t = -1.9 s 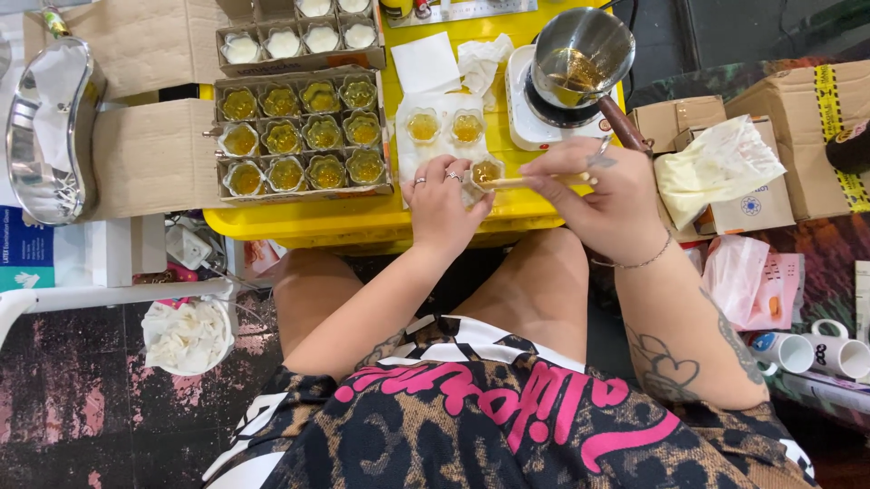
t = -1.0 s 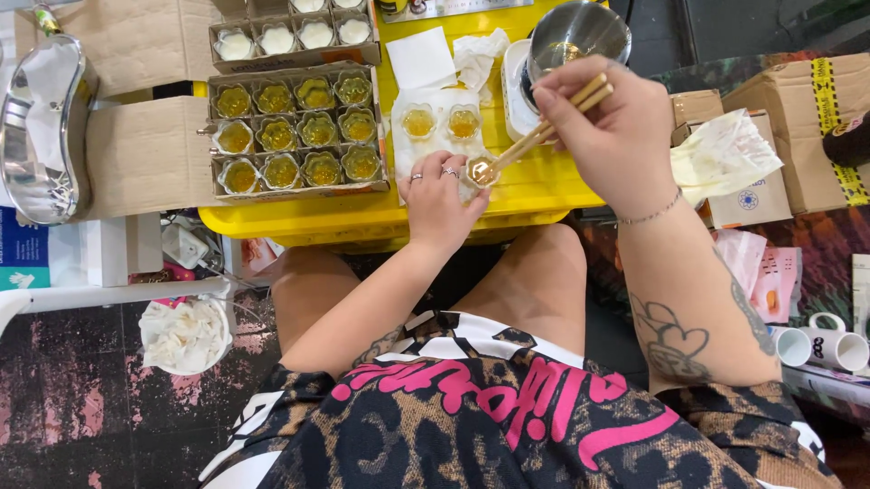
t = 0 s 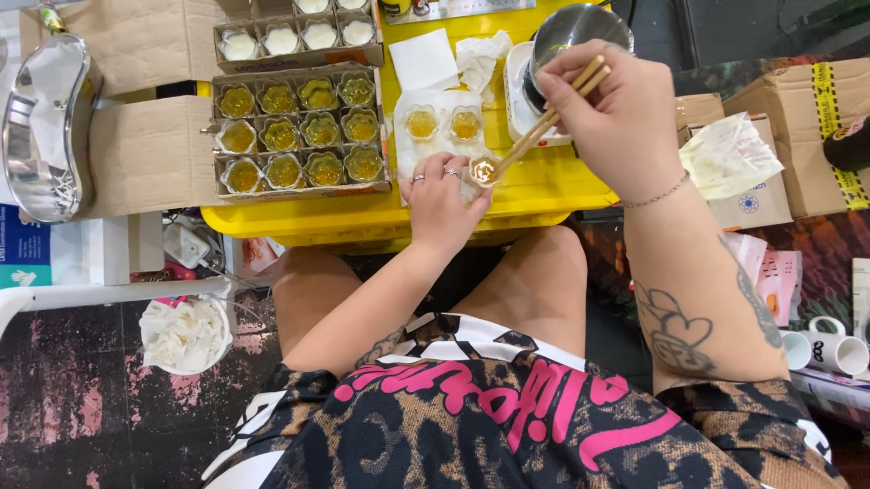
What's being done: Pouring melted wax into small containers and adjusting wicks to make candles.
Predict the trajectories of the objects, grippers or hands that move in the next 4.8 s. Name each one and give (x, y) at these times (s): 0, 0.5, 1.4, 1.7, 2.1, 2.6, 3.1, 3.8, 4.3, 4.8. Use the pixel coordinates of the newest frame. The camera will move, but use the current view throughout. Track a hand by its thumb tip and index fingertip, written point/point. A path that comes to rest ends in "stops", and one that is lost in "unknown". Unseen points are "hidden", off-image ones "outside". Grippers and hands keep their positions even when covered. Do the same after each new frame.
pair of wooden chopsticks: (549, 120) (524, 146) (539, 144) (545, 134) (542, 140) (536, 144) (520, 161) (515, 145) (506, 155) (520, 157)
right hand: (547, 80)/(552, 81) (506, 127)/(510, 119) (526, 128)/(531, 119) (532, 109)/(536, 102) (535, 107)/(537, 100) (526, 120)/(529, 112) (507, 143)/(509, 133) (503, 124)/(508, 117) (489, 134)/(493, 128) (509, 128)/(513, 122)

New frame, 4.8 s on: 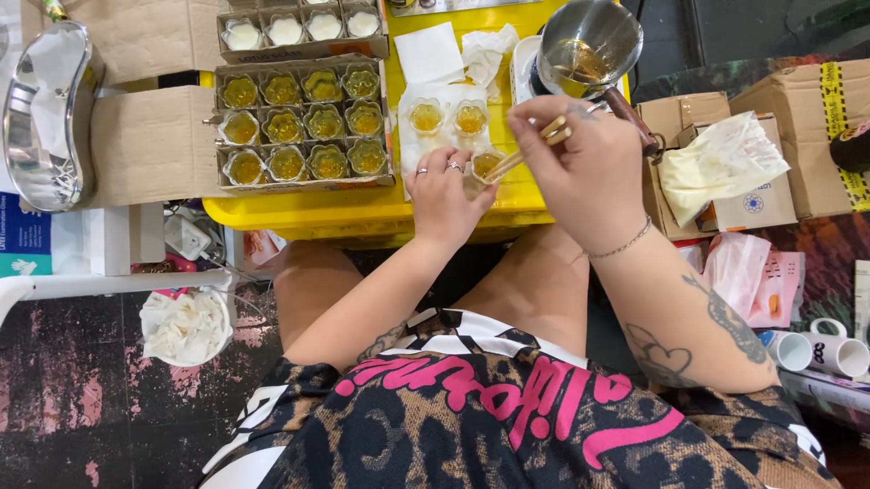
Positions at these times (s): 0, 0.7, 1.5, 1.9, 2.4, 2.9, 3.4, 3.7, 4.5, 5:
pair of wooden chopsticks: (526, 151) (519, 129) (526, 145) (521, 151) (525, 142) (530, 137) (532, 141) stops
right hand: (515, 122)/(519, 116) (509, 93)/(513, 90) (508, 120)/(515, 110) (506, 129)/(510, 117) (519, 116)/(523, 109) (517, 117)/(524, 112) (523, 118)/(527, 111) (519, 126)/(527, 120) (515, 126)/(518, 119) (515, 125)/(520, 117)

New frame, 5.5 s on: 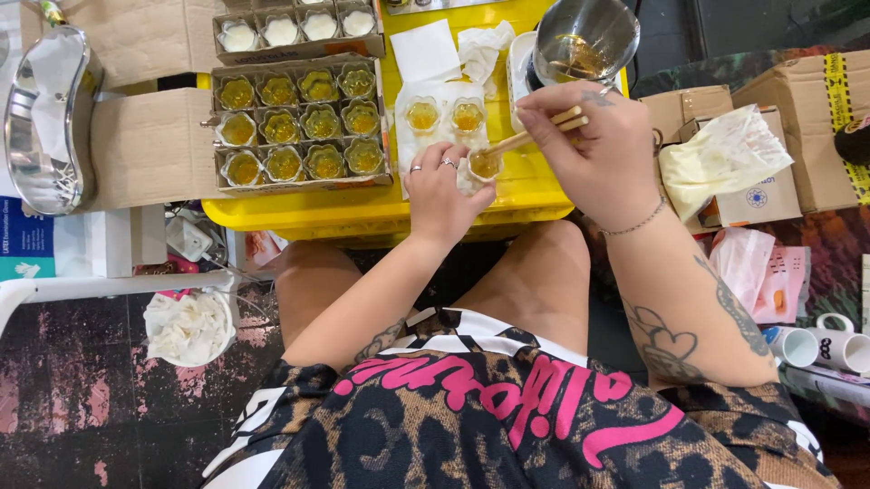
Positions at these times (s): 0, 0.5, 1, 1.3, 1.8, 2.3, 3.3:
pair of wooden chopsticks: (533, 134) (542, 137) (559, 133) (560, 132) (554, 133) (550, 136) (531, 158)
right hand: (525, 112)/(530, 105) (532, 107)/(538, 105) (560, 98)/(563, 95) (561, 103)/(564, 102) (555, 106)/(560, 108) (546, 114)/(548, 109) (527, 151)/(530, 142)

